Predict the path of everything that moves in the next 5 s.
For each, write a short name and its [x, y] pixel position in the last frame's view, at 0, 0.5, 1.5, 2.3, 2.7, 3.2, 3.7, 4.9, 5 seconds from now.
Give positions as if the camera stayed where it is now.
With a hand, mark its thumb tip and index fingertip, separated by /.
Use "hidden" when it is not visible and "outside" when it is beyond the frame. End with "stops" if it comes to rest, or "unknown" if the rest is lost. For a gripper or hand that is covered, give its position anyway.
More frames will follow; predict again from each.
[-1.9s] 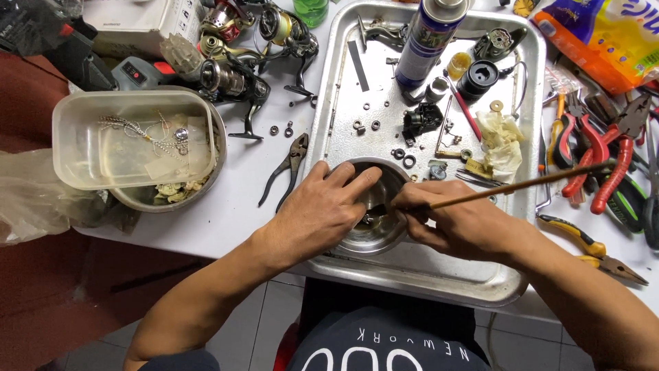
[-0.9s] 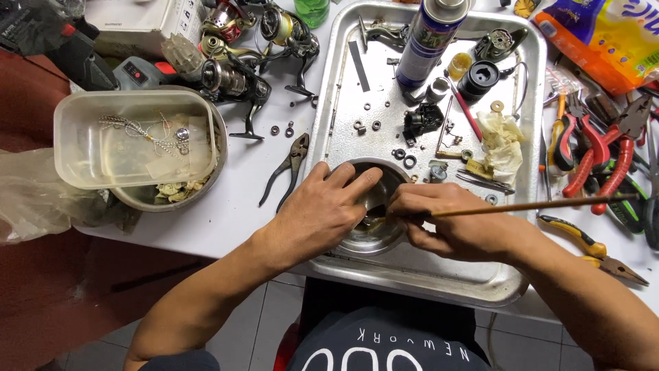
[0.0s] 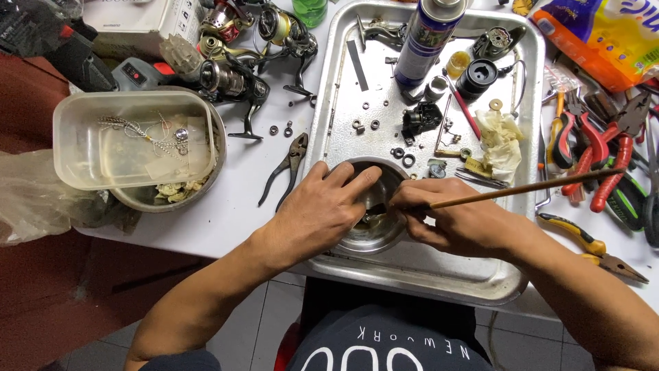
long wooden paintbrush: [498, 193] [500, 203] [495, 205] [523, 186] [512, 228] [443, 267] [457, 263] [471, 253] [475, 251]
small black reel part: [374, 209] [372, 210] [370, 211] [362, 221] [364, 214] [371, 220] [369, 211] [358, 191] [357, 191]
left hand: [361, 205]/[353, 207] [360, 205]/[351, 208] [360, 205]/[351, 208] [354, 211]/[349, 211] [352, 214]/[350, 208] [356, 220]/[349, 219] [363, 217]/[366, 195] [352, 197]/[351, 188] [350, 197]/[350, 188]
right hand: [404, 217]/[401, 218] [403, 216]/[400, 218] [399, 219]/[400, 220] [417, 200]/[410, 202] [418, 210]/[404, 208] [388, 223]/[384, 213] [384, 211]/[385, 209] [459, 276]/[444, 222] [465, 288]/[451, 220]

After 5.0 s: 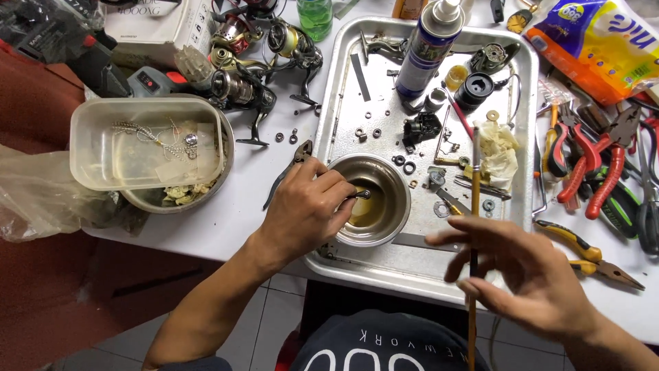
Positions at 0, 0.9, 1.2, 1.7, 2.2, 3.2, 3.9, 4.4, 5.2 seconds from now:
long wooden paintbrush: [474, 250] [446, 234] [461, 216] [452, 230] [469, 240] [485, 236] [470, 238] [462, 251] [452, 249]
right hand: [464, 286]/[450, 221] [454, 257]/[435, 217] [455, 253]/[441, 218] [464, 255]/[450, 221] [479, 272]/[467, 241] [489, 269]/[480, 233] [475, 268]/[470, 239] [467, 272]/[464, 248] [464, 273]/[460, 246]

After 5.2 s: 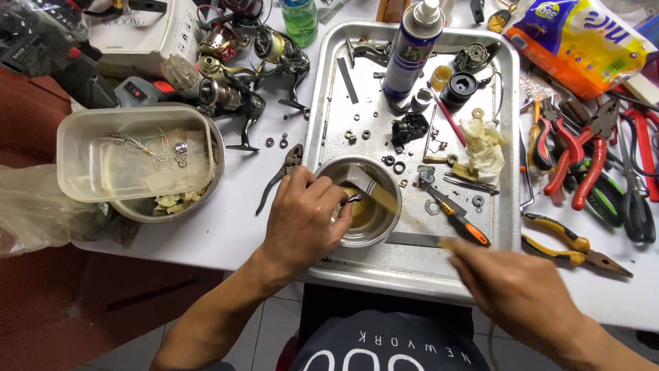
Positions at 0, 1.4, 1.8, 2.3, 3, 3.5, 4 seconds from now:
long wooden paintbrush: [443, 242] [522, 75] stops
small black reel part: [352, 199] [361, 204] [362, 212] [362, 225] [380, 227] [390, 231] [393, 232]
left hand: [350, 204]/[340, 200] [355, 214]/[349, 209] [354, 222]/[349, 221] [358, 233]/[347, 234] [375, 233]/[367, 233] [386, 238]/[382, 234] [386, 238]/[390, 227]
right hand: [457, 266]/[452, 241] [483, 111]/[491, 96] [373, 220]/[373, 200] [377, 223]/[372, 212] [390, 223]/[388, 221] [401, 227]/[401, 225] [398, 234]/[398, 220]

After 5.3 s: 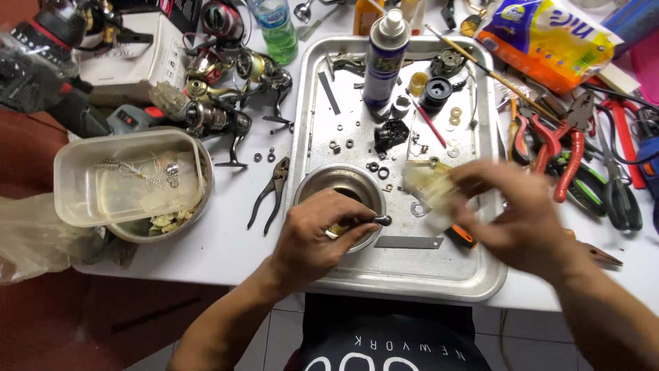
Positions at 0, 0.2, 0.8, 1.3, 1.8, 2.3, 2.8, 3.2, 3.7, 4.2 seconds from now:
small black reel part: [379, 220] hidden hidden hidden [394, 218] [392, 212] [399, 223] [388, 224] [392, 228] [393, 173]
crumpled stained tissue: [432, 193] [386, 222] [400, 230] [399, 241] [405, 217] [397, 227] [402, 235] [398, 232] [403, 235] [399, 177]
left hand: [374, 228]/[372, 218] [385, 222]/[393, 223] [389, 218]/[395, 218] [387, 237]/[396, 226] [389, 224]/[390, 201] [390, 215]/[385, 208] [392, 222]/[392, 225] [392, 231]/[385, 209] [391, 234]/[392, 220] [398, 191]/[395, 165]
right hand: [448, 202]/[449, 182] [400, 219]/[398, 214] [400, 227]/[399, 227] [398, 235]/[399, 231] [412, 206]/[402, 209] [404, 219]/[393, 214] [407, 231]/[399, 222] [402, 226]/[394, 221] [404, 231]/[396, 221] [405, 175]/[405, 155]

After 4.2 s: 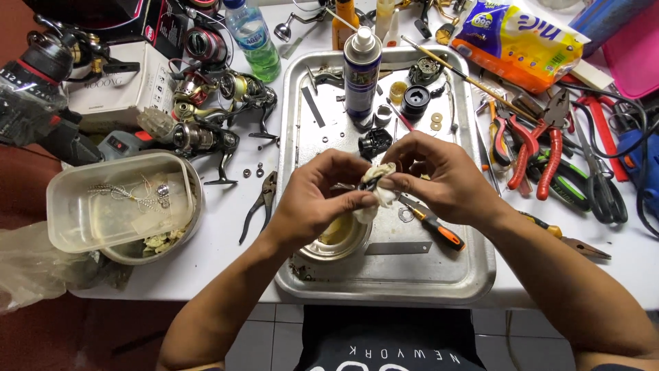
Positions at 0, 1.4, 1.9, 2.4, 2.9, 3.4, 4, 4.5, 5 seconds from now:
crumpled stained tissue: [375, 188] [370, 178] [377, 186] [368, 186] [376, 183] [373, 190] [361, 178] [366, 185] [366, 186]
left hand: [376, 201]/[372, 176] [359, 183]/[358, 167] [365, 187]/[374, 184] [364, 184]/[368, 169] [361, 184]/[359, 154] [377, 220]/[355, 160] [362, 187]/[351, 158] [369, 194]/[369, 169] [359, 191]/[368, 184]
right hand: [383, 185]/[382, 165] [384, 189]/[384, 175] [380, 189]/[380, 183] [383, 189]/[377, 175] [389, 177]/[382, 170] [389, 180]/[383, 169] [381, 188]/[378, 177] [380, 191]/[374, 178] [376, 193]/[372, 174]

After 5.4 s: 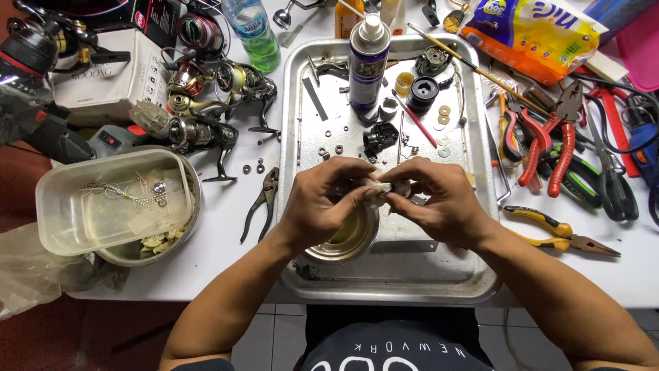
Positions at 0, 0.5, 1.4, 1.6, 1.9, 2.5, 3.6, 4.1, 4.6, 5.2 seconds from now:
crumpled stained tissue: [379, 191] [373, 187] [350, 164] [344, 161] [349, 165] [333, 152] [333, 154] [344, 159] [356, 173] [374, 187]
yellow and white screwdriver: [504, 123] [504, 123] [504, 123] [504, 123] [504, 123] [504, 123] [504, 123] [508, 125] [549, 126] [485, 155]
left hand: [377, 190]/[377, 167] [368, 190]/[377, 180] [348, 176]/[343, 160] [344, 172]/[338, 159] [348, 177]/[342, 163] [334, 160]/[328, 150] [335, 164]/[327, 152] [343, 172]/[336, 160] [350, 182]/[349, 171] [360, 193]/[364, 181]
right hand: [384, 192]/[380, 175] [382, 188]/[379, 174] [593, 87]/[578, 90] [594, 84]/[597, 99] [553, 103]/[563, 103] [529, 105]/[536, 102] [503, 128]/[521, 114] [497, 135]/[530, 147] [548, 144]/[566, 144] [518, 150]/[537, 112]

